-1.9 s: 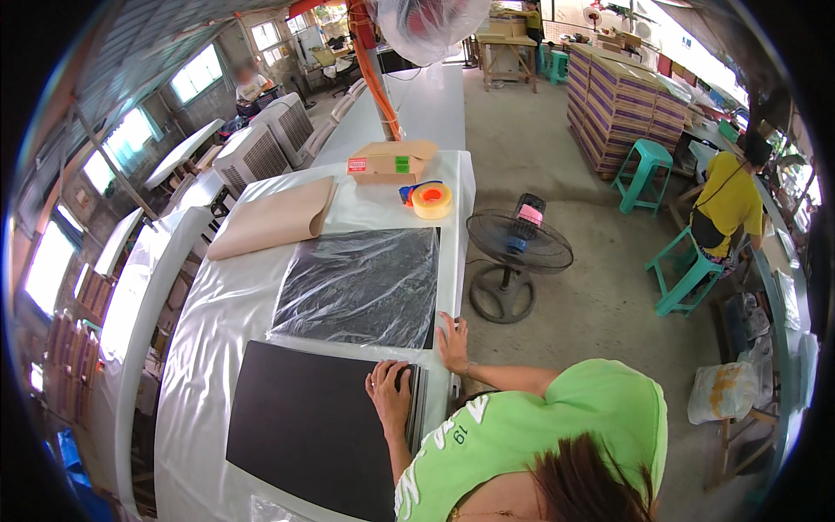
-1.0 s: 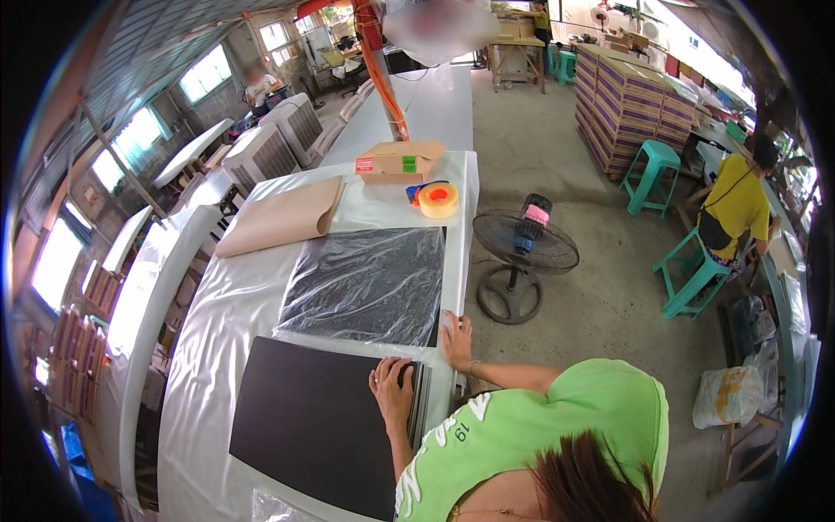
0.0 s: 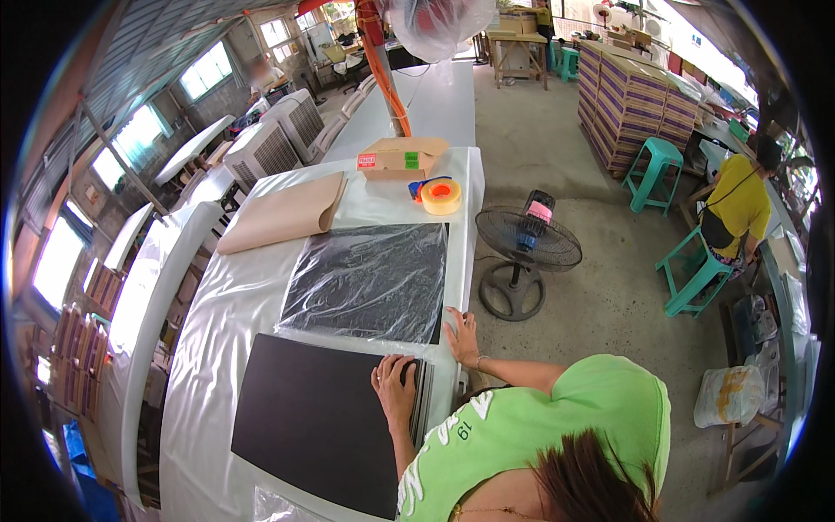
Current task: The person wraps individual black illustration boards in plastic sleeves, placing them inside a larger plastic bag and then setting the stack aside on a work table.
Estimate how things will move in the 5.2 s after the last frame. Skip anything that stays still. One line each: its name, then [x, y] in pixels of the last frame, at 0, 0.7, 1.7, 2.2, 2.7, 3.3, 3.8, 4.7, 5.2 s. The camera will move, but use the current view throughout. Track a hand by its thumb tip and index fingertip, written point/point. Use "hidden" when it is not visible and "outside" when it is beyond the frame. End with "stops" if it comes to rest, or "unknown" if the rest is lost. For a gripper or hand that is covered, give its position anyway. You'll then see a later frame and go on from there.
stack of black illustration boards: [322, 418] [322, 418] [322, 418] [322, 418] [322, 418] [333, 425] [334, 426] [341, 430] [332, 429]
right hand: [445, 326]/[450, 308] [445, 322]/[465, 310] [444, 321]/[463, 310] [442, 321]/[463, 315] [441, 320]/[463, 318] [440, 321]/[463, 318] [440, 320]/[462, 318] [438, 323]/[460, 321] [433, 352]/[447, 343]

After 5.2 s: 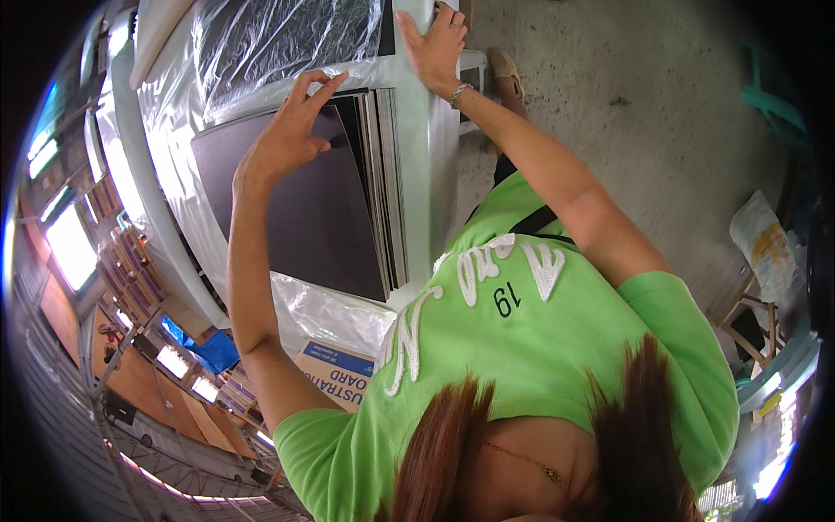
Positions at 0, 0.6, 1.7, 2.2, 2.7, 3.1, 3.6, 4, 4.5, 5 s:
stack of black illustration boards: [300, 202] [300, 201] [308, 208] [308, 209] [317, 212] stops
left hand: [323, 143]/[349, 78] [320, 152]/[349, 92] [365, 119]/[333, 101] [355, 116]/[329, 101] [372, 120]/[338, 111] [369, 120]/[334, 112] [367, 118]/[333, 110] stops
right hand: [415, 47]/[434, 33] [397, 59]/[414, 39] [403, 67]/[415, 46] [401, 63]/[416, 42] [399, 63]/[409, 42] [401, 59]/[415, 39] [397, 60]/[417, 36] unknown

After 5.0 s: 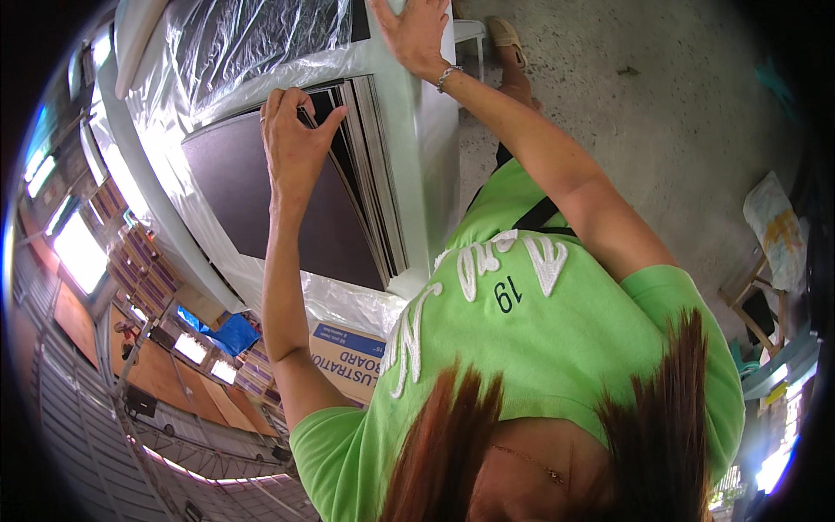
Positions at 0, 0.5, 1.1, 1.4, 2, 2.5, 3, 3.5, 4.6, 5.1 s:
left hand: [341, 109]/[307, 109] [339, 107]/[309, 106] [333, 108]/[321, 85] [330, 110]/[326, 81] [331, 108]/[323, 85] [327, 110]/[328, 74] [346, 101]/[327, 82] [331, 106]/[323, 80] [330, 106]/[318, 90] [329, 98]/[312, 81]

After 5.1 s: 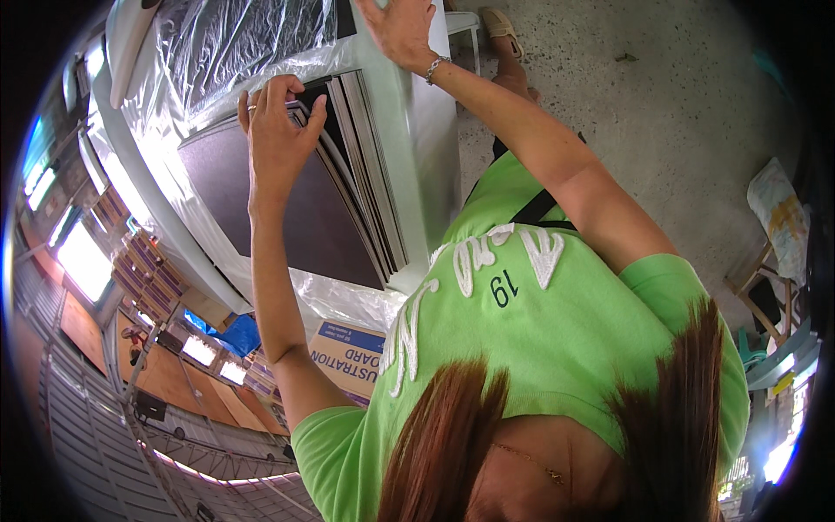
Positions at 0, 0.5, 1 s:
left hand: [317, 98]/[299, 82] [330, 101]/[315, 73] [341, 95]/[309, 81]

